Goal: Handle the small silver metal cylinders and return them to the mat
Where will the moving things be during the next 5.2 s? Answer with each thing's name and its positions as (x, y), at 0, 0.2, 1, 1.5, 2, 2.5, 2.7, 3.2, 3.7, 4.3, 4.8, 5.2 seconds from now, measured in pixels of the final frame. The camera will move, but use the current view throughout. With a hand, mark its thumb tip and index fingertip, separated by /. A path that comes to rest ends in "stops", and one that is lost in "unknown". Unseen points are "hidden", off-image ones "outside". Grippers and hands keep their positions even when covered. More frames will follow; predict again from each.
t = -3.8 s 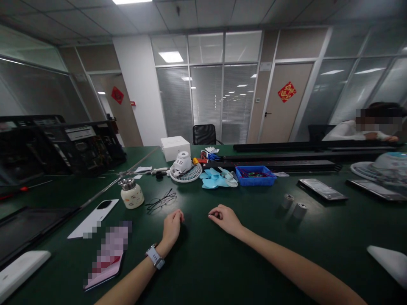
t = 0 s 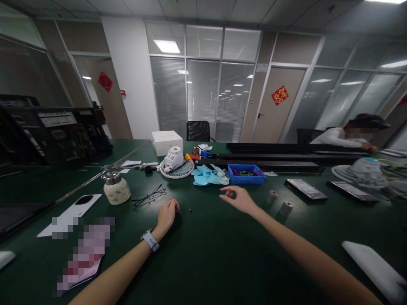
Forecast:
silver metal cylinder: (286, 208) (286, 208) (286, 208) (286, 208) (281, 206) (238, 207) (218, 207) (205, 209) (205, 208) (283, 205) stops
left hand: (174, 203)/(178, 210) (174, 204)/(176, 212) (176, 205)/(176, 214) (176, 205)/(176, 214) (177, 206)/(177, 214) (181, 205)/(181, 214) (195, 207)/(199, 205) (205, 202)/(206, 203) (187, 211)/(187, 209) (181, 202)/(179, 207) stops
right hand: (224, 197)/(223, 190) (188, 213)/(190, 207) (275, 190)/(274, 191) (275, 191)/(274, 191) (278, 207)/(279, 196) unknown

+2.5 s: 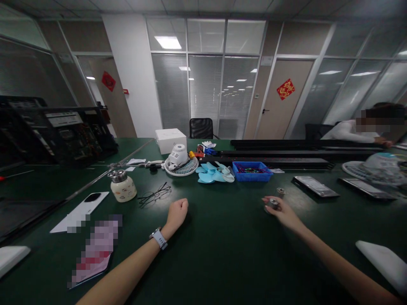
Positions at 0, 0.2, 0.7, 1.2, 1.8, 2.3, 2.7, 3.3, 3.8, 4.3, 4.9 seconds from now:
silver metal cylinder: (280, 193) (280, 193) (280, 193) (280, 193) (280, 193) (280, 193) (280, 193) (280, 193) (280, 193) (248, 197) (209, 201)
silver metal cylinder: (245, 204) (224, 204) (210, 206) (210, 205) (291, 203) stops
left hand: (186, 202)/(187, 211) (200, 204)/(205, 203) (211, 200)/(211, 201) (192, 208)/(192, 206) (186, 199)/(184, 204) (184, 198)/(182, 205) (184, 198)/(183, 205) (183, 197)/(184, 204) (183, 198)/(185, 204) (183, 198)/(184, 205) (200, 202)/(201, 196)

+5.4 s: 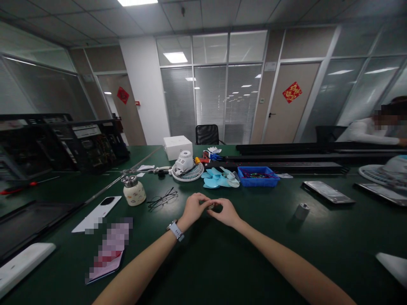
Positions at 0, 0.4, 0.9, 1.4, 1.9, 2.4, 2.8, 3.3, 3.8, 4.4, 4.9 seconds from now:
silver metal cylinder: (212, 207) (212, 207) (253, 196) (289, 198) stops
silver metal cylinder: (302, 211) (302, 211) (302, 211) (302, 211) (302, 211) (302, 211) (302, 211) (302, 211) (260, 212) (210, 212) (209, 213)
left hand: (211, 200)/(212, 202) (197, 206)/(197, 206) (194, 202)/(194, 199) (192, 201)/(193, 201) (190, 199)/(183, 209) (190, 199)/(185, 210) (188, 202)/(185, 209) (185, 203)/(189, 203) (186, 203)/(190, 210) (211, 210)/(214, 206) (200, 207)/(201, 205)
right hand: (209, 212)/(207, 205) (208, 212)/(211, 206) (249, 198)/(257, 197) (282, 196)/(294, 195) (195, 212)/(197, 206) (263, 183)/(264, 182) (289, 191)/(292, 192) (290, 192)/(294, 193) unknown

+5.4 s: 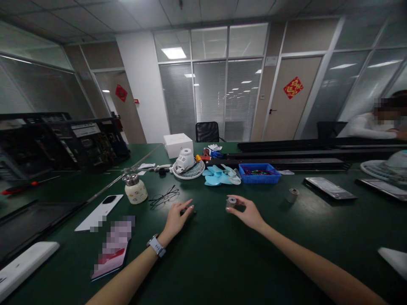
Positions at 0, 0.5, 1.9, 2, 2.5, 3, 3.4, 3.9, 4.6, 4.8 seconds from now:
silver metal cylinder: (293, 195) (293, 195) (293, 195) (293, 195) (293, 195) (287, 192) (218, 207) (216, 208) (214, 210) (255, 195)
silver metal cylinder: (231, 203) (307, 210) stops
left hand: (192, 207)/(192, 200) (182, 206)/(187, 210) (184, 206)/(188, 211) (184, 206)/(188, 211) (184, 206)/(188, 211) (185, 206)/(189, 211) (208, 208)/(209, 201) (215, 206)/(214, 207) (198, 211)/(198, 211) (193, 204)/(192, 207)
right hand: (230, 210)/(229, 197) (303, 212)/(308, 202) (309, 204)/(310, 204) (310, 203)/(311, 204) (301, 195)/(310, 190) (282, 193)/(285, 190) (218, 211)/(216, 204) (212, 217)/(210, 209) (213, 216)/(212, 207) (253, 201)/(253, 195)

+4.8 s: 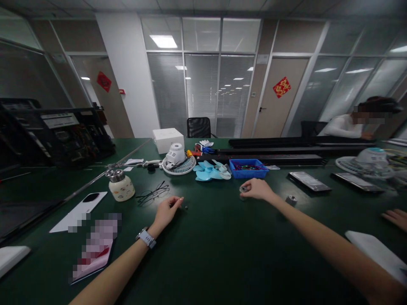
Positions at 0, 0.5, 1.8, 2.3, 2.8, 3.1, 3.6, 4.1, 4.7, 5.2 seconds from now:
silver metal cylinder: (244, 190) (277, 190) stops
silver metal cylinder: (291, 202) (291, 202) (291, 202) (291, 202) (291, 202) (290, 201) (211, 203) (202, 206) (263, 198) (289, 200)
tiny dark metal screw: (186, 208) (186, 208) hidden hidden hidden hidden hidden (194, 200) (187, 208) (187, 208)
left hand: (183, 200)/(183, 203) (184, 200)/(179, 207) (174, 201)/(176, 199) (174, 200)/(178, 204) (174, 201)/(178, 205) (174, 200)/(178, 206) (206, 205)/(207, 198) (192, 201)/(194, 199) (175, 199)/(181, 197) (171, 204)/(174, 212)
right hand: (242, 195)/(242, 190) (266, 187)/(269, 179) (279, 182)/(280, 183) (279, 183)/(280, 184) unknown

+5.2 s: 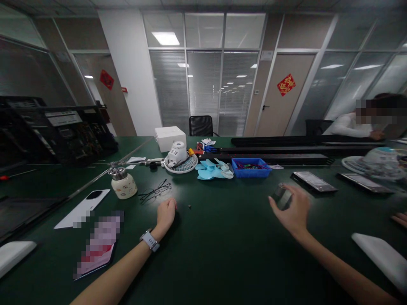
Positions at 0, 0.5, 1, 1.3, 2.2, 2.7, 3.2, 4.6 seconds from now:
silver metal cylinder: (280, 191) (280, 191) (280, 191) (280, 191) (280, 191) (255, 186) (202, 203) (280, 187)
left hand: (173, 201)/(175, 209) (174, 201)/(174, 210) (175, 201)/(175, 210) (175, 201)/(175, 210) (176, 202)/(176, 210) (178, 202)/(179, 211) (200, 201)/(202, 197) (176, 196)/(181, 195)
right hand: (268, 197)/(280, 186) (190, 206)/(192, 205) (294, 188)/(296, 190) (296, 190)/(299, 191) (287, 187)/(295, 180) (252, 188)/(254, 184) (200, 206)/(195, 197) (276, 186)/(280, 181)

